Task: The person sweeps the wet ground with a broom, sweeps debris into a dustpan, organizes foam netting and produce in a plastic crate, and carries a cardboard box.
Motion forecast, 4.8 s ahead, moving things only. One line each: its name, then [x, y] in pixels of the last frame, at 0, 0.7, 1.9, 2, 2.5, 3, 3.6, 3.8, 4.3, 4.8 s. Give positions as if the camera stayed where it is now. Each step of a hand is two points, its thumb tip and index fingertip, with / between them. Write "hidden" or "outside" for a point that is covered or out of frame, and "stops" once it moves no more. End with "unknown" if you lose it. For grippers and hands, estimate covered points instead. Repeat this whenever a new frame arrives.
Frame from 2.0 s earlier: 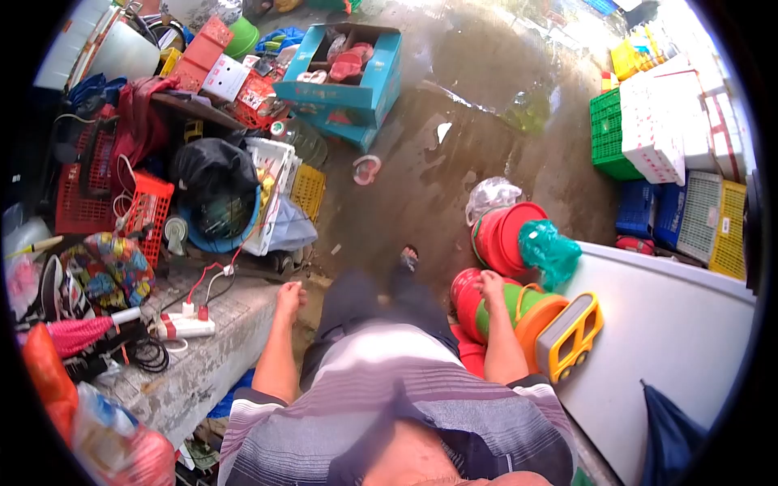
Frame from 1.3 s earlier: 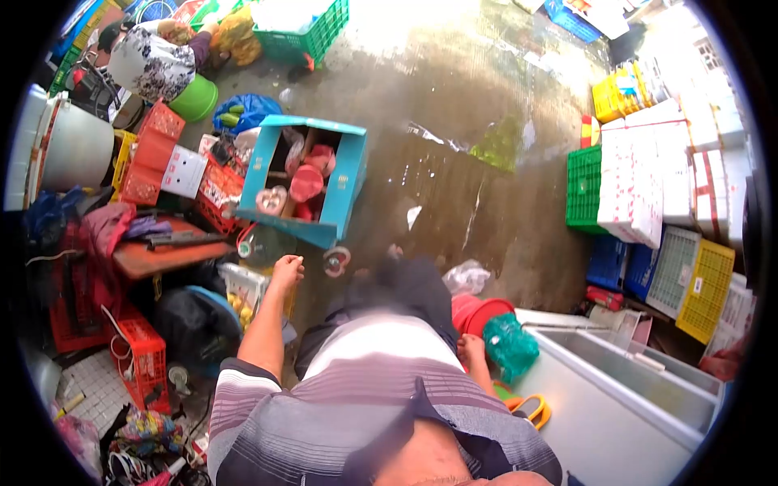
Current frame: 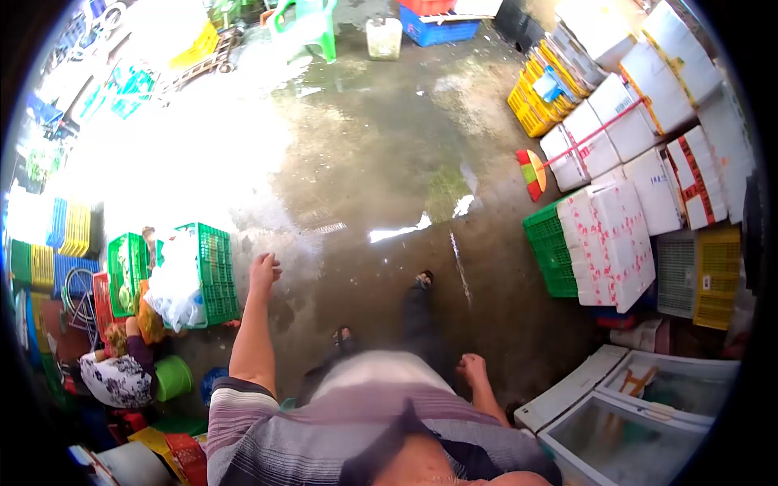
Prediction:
red-handled broom: [574, 147] [574, 147] [573, 144] [560, 143] [527, 172] [485, 271] [461, 427] [446, 420] [447, 348] [390, 431]
left hand: [271, 252]/[273, 253] [380, 220]/[381, 228] [506, 150]/[501, 156] [530, 120]/[520, 123] [581, 146]/[579, 156] [618, 301]/[622, 299] [530, 442]/[534, 441] [505, 462]/[507, 459] [464, 467]/[469, 460] outside
right hand: [462, 351]/[459, 353] [538, 224]/[535, 226] [585, 113]/[585, 115] [569, 116]/[568, 116] [541, 172]/[530, 168] [535, 289]/[531, 287] [491, 442]/[486, 444] [468, 438]/[464, 439] [450, 398]/[443, 394] [430, 476]/[424, 474]

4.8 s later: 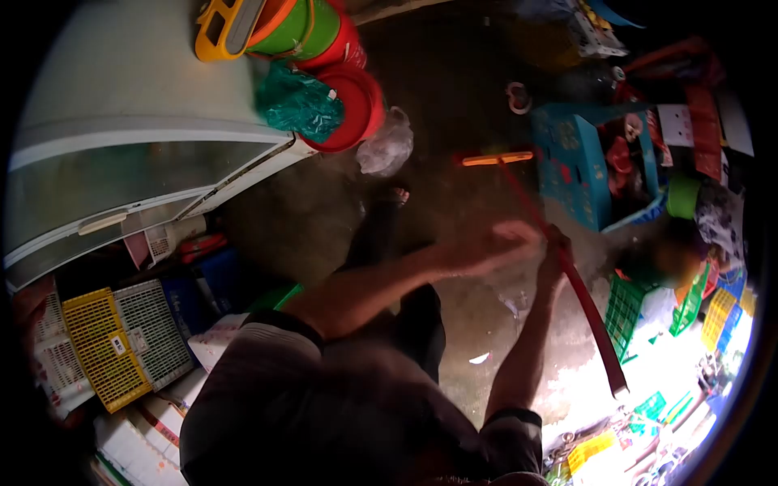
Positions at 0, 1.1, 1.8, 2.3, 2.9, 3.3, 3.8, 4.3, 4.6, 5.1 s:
red-handled broom: [541, 225] [521, 173] [519, 159] [517, 173] [526, 187] [521, 336] [532, 363] [542, 300] [514, 383] [491, 250]
clear plastic bag: [387, 143] [402, 137] [306, 100] [312, 78] stops
left hand: [530, 253]/[533, 238] [384, 125]/[384, 132] [301, 105]/[296, 109] [307, 91]/[302, 94] [329, 212]/[327, 213] [384, 216]/[379, 213] [391, 248]/[383, 245] [353, 241]/[348, 239] [365, 256]/[358, 254] [326, 228]/[324, 228]
right hand: [552, 241]/[553, 233] [552, 204]/[557, 198] [549, 178]/[549, 177] [541, 217]/[538, 208] [532, 211]/[529, 203] [519, 353]/[516, 350] [526, 401]/[527, 388] [540, 320]/[537, 311] [506, 397]/[507, 399] [495, 292]/[495, 279]

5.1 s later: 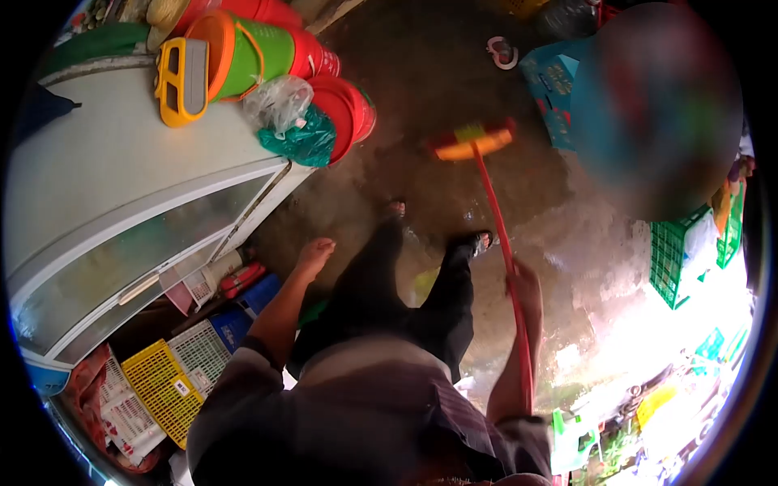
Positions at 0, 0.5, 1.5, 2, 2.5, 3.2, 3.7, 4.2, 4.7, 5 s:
red-handled broom: [500, 228] [455, 257] [453, 330] [490, 364] [520, 324] [600, 265] [609, 231] [635, 245] [621, 203] [613, 179]
left hand: [333, 244]/[332, 244] [275, 249]/[278, 251] [273, 291]/[274, 289] [305, 224]/[306, 223] [404, 107]/[401, 109] [540, 28]/[534, 33] [570, 9]/[563, 11] [543, 39]/[536, 42] [504, 52]/[498, 56] [480, 55]/[470, 58]
right hand: [511, 274]/[510, 258] [459, 283]/[460, 274] [451, 347]/[452, 341] [486, 383]/[483, 380] [516, 343]/[512, 344] [600, 288]/[594, 290] [612, 245]/[605, 247] [640, 264]/[632, 264] [634, 237]/[624, 233] [623, 204]/[615, 203]

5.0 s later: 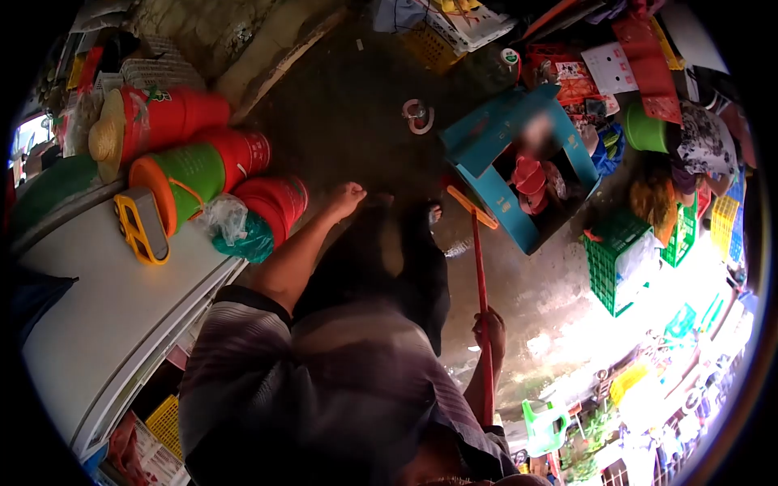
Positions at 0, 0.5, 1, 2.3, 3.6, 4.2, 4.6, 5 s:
red-handled broom: [481, 289] [475, 311] [462, 271] [473, 359] [501, 410] [558, 331] [543, 365] [533, 379]
small pink sandal: [417, 117] [417, 117] [421, 119] [532, 172] hidden hidden hidden hidden
left hand: [365, 192]/[360, 191] [395, 150]/[389, 152] [421, 116]/[420, 105] [512, 182]/[510, 165] [508, 304]/[504, 298] [581, 346]/[578, 342] [557, 359]/[553, 353] [561, 382]/[560, 375]
right hand: [486, 312]/[480, 309] [481, 332]/[477, 334] [461, 289]/[459, 294] [464, 371]/[462, 365] [502, 409]/[499, 409] [557, 314]/[553, 313] [539, 354]/[539, 354] [541, 366]/[539, 366]

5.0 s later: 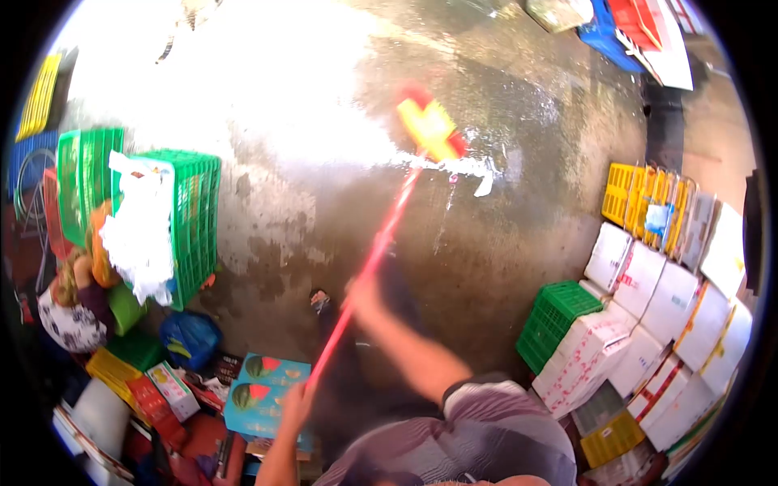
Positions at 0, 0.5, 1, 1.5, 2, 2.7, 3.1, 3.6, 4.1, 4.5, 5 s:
red-handled broom: [389, 228] [481, 187] [314, 160] [422, 9] outside outside outside outside outside outside outside
green plastic chair: [426, 35] [426, 35] [426, 35] [426, 35] [426, 35] [426, 35] outside outside hidden hidden outside
white scrap of debris: [484, 185] [531, 147] [577, 143] stops
left hand: [315, 382]/[313, 383] [413, 264]/[402, 273] [230, 352]/[234, 366] [331, 47]/[320, 63] [162, 62]/[160, 81] outside outside unknown
right hand: [348, 286]/[352, 286] [459, 199]/[461, 203] [267, 217]/[272, 222] [420, 30]/[417, 33] [246, 36]/[251, 41] outside outside outside outside outside unknown

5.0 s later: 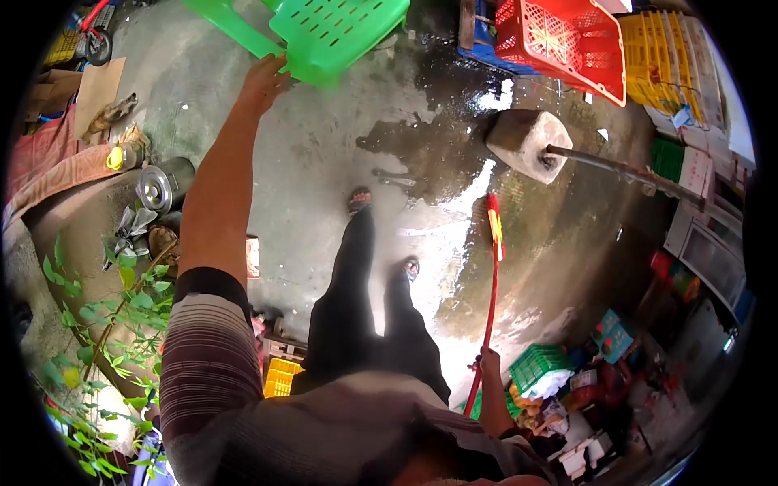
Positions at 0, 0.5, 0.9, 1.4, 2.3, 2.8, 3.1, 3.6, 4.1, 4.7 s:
red-handled broom: [492, 310] [480, 311] [433, 336] [469, 305] [432, 250] [384, 251] [439, 197] [395, 176] [430, 202] [423, 252]
green plastic chair: [322, 27] outside stops
left hand: [277, 56]/[280, 55] [273, 233]/[272, 235] [276, 325]/[277, 324] [271, 322]/[270, 321] [238, 293]/[238, 291] [231, 283]/[231, 281] [201, 265]/[204, 262] [210, 268]/[212, 267] [219, 270]/[220, 265] [242, 252]/[242, 247]
right hand: [483, 347]/[479, 353] [448, 363]/[446, 363] [405, 387]/[409, 380] [449, 335]/[445, 331] [414, 304]/[412, 298] [371, 317]/[373, 312] [417, 242]/[415, 240] [380, 242]/[382, 237] [408, 268]/[411, 263] [386, 329]/[388, 324]

